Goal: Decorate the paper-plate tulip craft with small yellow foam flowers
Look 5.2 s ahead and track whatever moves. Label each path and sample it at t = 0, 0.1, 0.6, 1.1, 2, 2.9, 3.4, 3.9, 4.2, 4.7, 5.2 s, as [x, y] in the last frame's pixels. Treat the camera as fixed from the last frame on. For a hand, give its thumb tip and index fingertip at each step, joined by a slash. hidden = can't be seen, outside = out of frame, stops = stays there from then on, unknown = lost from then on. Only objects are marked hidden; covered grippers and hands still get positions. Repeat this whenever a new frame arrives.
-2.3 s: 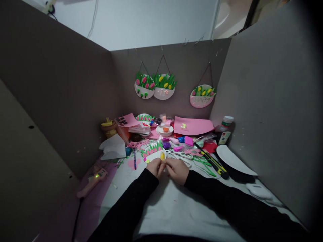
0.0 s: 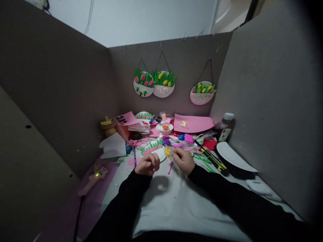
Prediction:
small clear bag of yellow clay: [168, 152] [167, 152] [168, 153] [167, 154] [163, 160] [164, 160] [165, 162] [166, 161] [166, 161] [167, 161] [169, 156]
left hand: [151, 161]/[152, 165] [152, 163]/[153, 166] [159, 167]/[163, 169] [160, 166]/[163, 170] [166, 167]/[164, 158] [164, 164]/[163, 164] [164, 165]/[164, 166] [162, 160]/[164, 163] [164, 160]/[164, 165] [165, 160]/[164, 168] [159, 153]/[162, 162]
right hand: [174, 154]/[176, 159] [174, 154]/[176, 159] [173, 155]/[175, 160] [173, 155]/[175, 161] [171, 157]/[174, 162] [166, 160]/[166, 160] [165, 164]/[164, 161] [166, 161]/[167, 162] [165, 163]/[163, 161] [168, 160]/[167, 163] [172, 152]/[169, 149]

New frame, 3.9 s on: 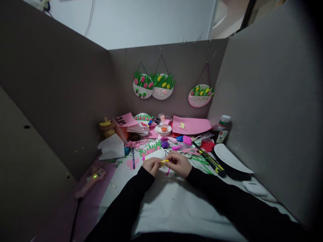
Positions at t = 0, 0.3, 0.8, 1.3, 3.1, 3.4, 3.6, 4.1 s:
left hand: [160, 161]/[163, 164] [162, 161]/[163, 167] [164, 162]/[162, 169] [158, 155]/[160, 163] [158, 158]/[162, 158] unknown
right hand: [165, 163]/[165, 163] [163, 165]/[161, 162] [166, 161]/[165, 164] [171, 153]/[168, 151] [159, 171]/[162, 175] [163, 158]/[168, 164] [164, 164]/[168, 167] [163, 165]/[167, 170]

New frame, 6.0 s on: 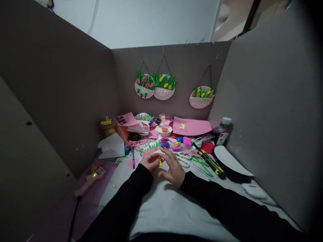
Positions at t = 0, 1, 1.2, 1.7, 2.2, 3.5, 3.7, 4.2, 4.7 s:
left hand: [160, 161]/[160, 155] [161, 161]/[164, 159] [161, 159]/[165, 159] [162, 160]/[163, 159] [163, 162]/[162, 157] [163, 163]/[159, 158] [164, 164]/[159, 159] [163, 163]/[158, 159] [159, 158]/[155, 156]
right hand: [159, 173]/[159, 154] [164, 164]/[160, 158] [166, 163]/[162, 161] [167, 162]/[162, 159] [163, 166]/[161, 157] [165, 163]/[163, 162] [165, 163]/[162, 161] [165, 163]/[162, 163] [170, 157]/[168, 156]

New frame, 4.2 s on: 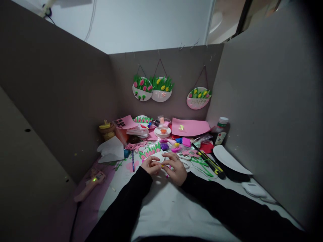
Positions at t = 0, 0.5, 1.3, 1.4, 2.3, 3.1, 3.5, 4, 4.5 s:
lump of yellow clay: [159, 163] [156, 161] [156, 165] [153, 164] [133, 154] [132, 157] stops
tiny yellow clay piece: hidden [169, 157] [162, 166] [164, 164] hidden hidden hidden hidden [154, 185]
left hand: [162, 165]/[158, 161] [158, 160]/[154, 158] [161, 163]/[160, 161] [155, 157]/[156, 156] [130, 144]/[136, 147] [129, 145]/[134, 148] [138, 149]/[137, 147] [138, 151]/[136, 149] [138, 150]/[136, 150]
right hand: [165, 165]/[161, 165] [170, 159]/[167, 158] [162, 166]/[160, 164] [164, 164]/[161, 163] [149, 183]/[150, 185] [154, 191]/[151, 193] [150, 185]/[149, 186] [157, 188]/[148, 188] [157, 186]/[151, 186]

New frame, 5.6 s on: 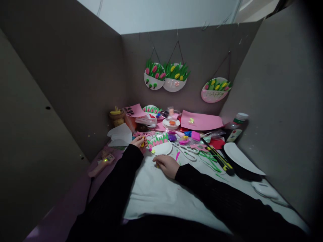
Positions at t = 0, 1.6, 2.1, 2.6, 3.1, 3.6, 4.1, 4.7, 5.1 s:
lump of yellow clay: [142, 145] hidden [142, 145] [142, 145] [150, 142] [153, 152] [156, 153] [160, 153] [154, 150]
right hand: [158, 163]/[153, 162] [162, 168]/[155, 168] [161, 166]/[155, 166] [161, 170]/[153, 169] [162, 168]/[153, 167] [163, 154]/[161, 151] [168, 150]/[166, 151] [163, 153]/[163, 154] [166, 152]/[164, 152]

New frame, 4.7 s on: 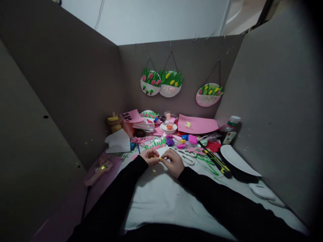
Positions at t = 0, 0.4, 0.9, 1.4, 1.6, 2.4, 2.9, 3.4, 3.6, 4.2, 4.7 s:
lump of yellow clay: [158, 159] [152, 155] [159, 157] [159, 159] [153, 152] [152, 151] stops
tiny yellow clay piece: hidden hidden hidden hidden [168, 154] hidden hidden hidden [150, 158] hidden hidden
left hand: [160, 159]/[158, 156] [160, 157]/[156, 155] [159, 156]/[157, 154] [160, 157]/[159, 158] [155, 149]/[154, 149] [139, 145]/[149, 145] [137, 145]/[148, 144] [137, 145]/[148, 144] [137, 146]/[149, 144] [137, 146]/[149, 144] [134, 147]/[145, 144]
right hand: [161, 159]/[162, 159] [164, 157]/[163, 158] [161, 158]/[162, 157] [163, 157]/[162, 158] [167, 153]/[167, 154] [155, 169]/[151, 158] [155, 176]/[148, 162] [157, 184]/[151, 156] [158, 181]/[151, 155] [154, 182]/[147, 162] [158, 184]/[153, 157]

